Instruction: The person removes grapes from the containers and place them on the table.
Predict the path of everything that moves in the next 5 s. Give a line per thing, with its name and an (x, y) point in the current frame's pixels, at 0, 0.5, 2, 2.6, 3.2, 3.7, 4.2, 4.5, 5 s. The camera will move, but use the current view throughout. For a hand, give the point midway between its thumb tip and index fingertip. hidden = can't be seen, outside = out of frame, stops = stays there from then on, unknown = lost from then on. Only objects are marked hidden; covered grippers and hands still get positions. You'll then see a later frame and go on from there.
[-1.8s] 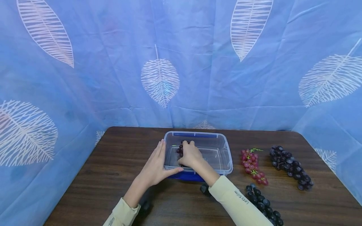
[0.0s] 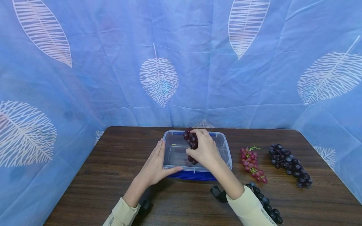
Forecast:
dark red grape bunch: (192, 145) (197, 149) (217, 178) (235, 185) (260, 191) (281, 189) (294, 187) (294, 187) (293, 191)
right hand: (193, 141) (197, 145) (217, 175) (234, 183) (260, 190) (278, 187) (292, 183) (292, 184) (293, 186)

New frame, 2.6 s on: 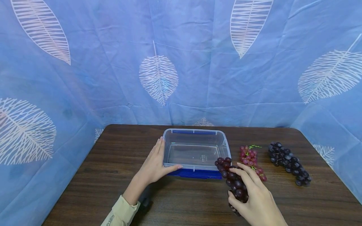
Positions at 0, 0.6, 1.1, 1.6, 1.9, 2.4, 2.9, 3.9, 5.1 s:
dark red grape bunch: (235, 183) (259, 189) (280, 188) (293, 185) (293, 185) (292, 189) (298, 194) (302, 197) (300, 196)
right hand: (233, 181) (260, 188) (277, 185) (291, 181) (291, 182) (292, 184) (300, 194) (307, 201) (300, 196)

